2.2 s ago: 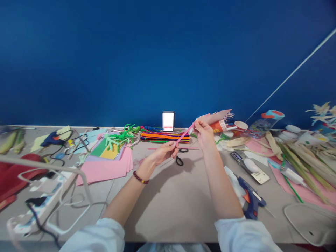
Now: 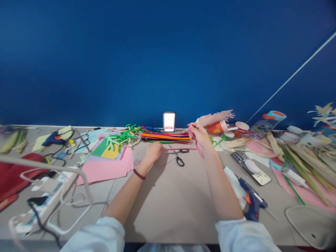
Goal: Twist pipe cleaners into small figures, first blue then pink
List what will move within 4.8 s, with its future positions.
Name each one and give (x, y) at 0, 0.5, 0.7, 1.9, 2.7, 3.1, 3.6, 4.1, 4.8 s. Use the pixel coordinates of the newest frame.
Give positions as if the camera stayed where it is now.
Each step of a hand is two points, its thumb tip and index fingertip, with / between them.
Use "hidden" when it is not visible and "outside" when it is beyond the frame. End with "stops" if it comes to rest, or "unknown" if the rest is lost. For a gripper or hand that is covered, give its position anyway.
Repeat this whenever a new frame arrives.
pink pipe cleaner: (197, 143) (188, 154) (188, 155) (192, 146) (189, 145) (185, 148) (182, 150) (179, 150) (177, 153)
pink pipe cleaner: (175, 149) (172, 142) (171, 142) (173, 132) (172, 152) (170, 155) (171, 155) stops
left hand: (160, 148)/(161, 150) (165, 142)/(167, 143) (166, 141)/(168, 141) (161, 134)/(164, 134) (159, 130)/(164, 130) (171, 139)/(168, 135) (170, 138)/(168, 140) (171, 138)/(168, 140) (173, 139)/(170, 140)
right hand: (189, 125)/(189, 126) (174, 145)/(174, 144) (174, 147)/(173, 147) (193, 124)/(195, 128) (182, 128)/(183, 126) (172, 134)/(173, 131) stops

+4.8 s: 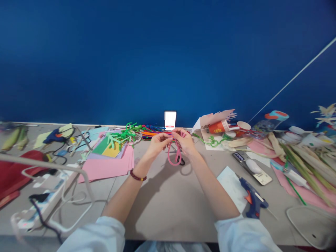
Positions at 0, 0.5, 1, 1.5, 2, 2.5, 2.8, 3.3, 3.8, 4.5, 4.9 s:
pink pipe cleaner: (178, 152) (176, 152) (175, 153) (174, 155) (179, 152) (185, 147) (187, 147) (189, 145) (190, 145) (189, 145) (185, 147)
pink pipe cleaner: (174, 155) (173, 155) (174, 155) (173, 156) (173, 141) (181, 135) (184, 134) (185, 134) (185, 134) (185, 135) (182, 136)
left hand: (174, 138)/(171, 139) (174, 137)/(171, 139) (174, 138)/(170, 139) (175, 140)/(172, 141) (175, 141)/(173, 144) (178, 142)/(179, 145) stops
right hand: (172, 132)/(174, 132) (171, 132)/(173, 133) (170, 134)/(171, 133) (171, 135)/(173, 137) (175, 131)/(178, 134) (187, 123)/(192, 129) (191, 122)/(195, 129) (193, 122)/(196, 127) (195, 121)/(198, 128) (195, 121)/(198, 128) (190, 121)/(190, 127)

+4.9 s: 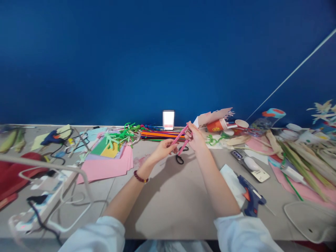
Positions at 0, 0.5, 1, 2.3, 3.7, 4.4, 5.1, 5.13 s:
pink pipe cleaner: (183, 146) (182, 146) (183, 137) (174, 156) (181, 151) (181, 149) (174, 142) (174, 142)
pink pipe cleaner: (180, 135) (177, 138) (179, 132) (178, 153) (187, 127) (181, 130) (173, 133) (173, 133)
left hand: (179, 145)/(179, 144) (180, 153)/(179, 153) (173, 140)/(170, 141) (176, 142)/(176, 142) (171, 139)/(173, 139) (169, 138)/(170, 138) (164, 134)/(163, 135) (164, 134)/(163, 135)
right hand: (188, 120)/(188, 126) (185, 121)/(184, 126) (192, 121)/(193, 125) (175, 139)/(174, 139) (195, 120)/(198, 120) (188, 123)/(188, 123) (180, 131)/(181, 131) (180, 131)/(181, 131)

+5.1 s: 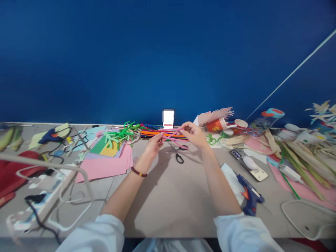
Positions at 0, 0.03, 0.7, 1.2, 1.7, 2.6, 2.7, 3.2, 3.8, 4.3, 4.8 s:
pink pipe cleaner: (174, 141) (174, 141) (175, 141) (170, 140) (167, 138) (163, 137) (163, 137) (164, 137) (164, 131) stops
pink pipe cleaner: (173, 132) (173, 132) (171, 136) (169, 137) (165, 136) (161, 135) (162, 136) (162, 135) (163, 130) stops
left hand: (163, 133)/(163, 134) (163, 133)/(163, 134) (162, 134)/(162, 135) (159, 133)/(162, 133) (153, 128)/(155, 135) (149, 126)/(145, 135) (150, 126)/(147, 135) (150, 126)/(148, 134) (166, 132)/(165, 138) stops
right hand: (180, 130)/(181, 130) (180, 130)/(181, 130) (175, 138)/(174, 135) (171, 144)/(168, 143) (176, 138)/(178, 145) (170, 144)/(168, 144) (168, 142)/(168, 144) (170, 140)/(169, 146) (172, 135)/(171, 140) (167, 135)/(166, 139) (168, 135)/(168, 139)

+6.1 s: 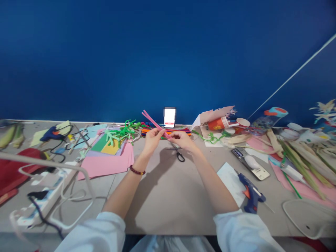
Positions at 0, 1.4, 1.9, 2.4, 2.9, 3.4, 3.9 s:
pink pipe cleaner: (164, 133) (163, 132) (165, 133) (164, 132) (168, 131) (170, 136) (171, 137)
pink pipe cleaner: (163, 131) (162, 130) (164, 131) (163, 131) (167, 130) (169, 134) (170, 136)
left hand: (166, 129)/(165, 133) (167, 132)/(164, 136) (166, 131)/(163, 136) (165, 130)/(161, 137) (168, 133)/(166, 135) (166, 137)/(171, 135) (167, 137)/(169, 137)
right hand: (167, 140)/(168, 139) (168, 134)/(172, 137) (169, 134)/(172, 137) (168, 133)/(169, 134) (173, 131)/(175, 132) (172, 134)/(177, 135) (170, 136)/(176, 136)

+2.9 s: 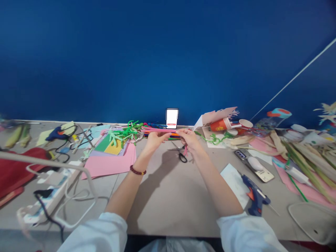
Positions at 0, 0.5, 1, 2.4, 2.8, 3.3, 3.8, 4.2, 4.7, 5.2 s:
pink pipe cleaner: (171, 132) (173, 136) (174, 137) (175, 144) (173, 141) (173, 137) (171, 133) (170, 134) (169, 140) (174, 139)
pink pipe cleaner: (170, 131) (172, 135) (173, 137) (174, 136) (173, 138) (173, 136) (170, 130) (166, 130) (169, 130) (174, 135)
right hand: (176, 132)/(177, 133) (175, 135)/(180, 136) (173, 136)/(179, 137) (176, 135)/(175, 136) (176, 134)/(176, 136) (175, 136)/(176, 138) (176, 136)/(173, 137) (173, 135)/(170, 138) (177, 133)/(175, 134) (175, 136)/(176, 138)

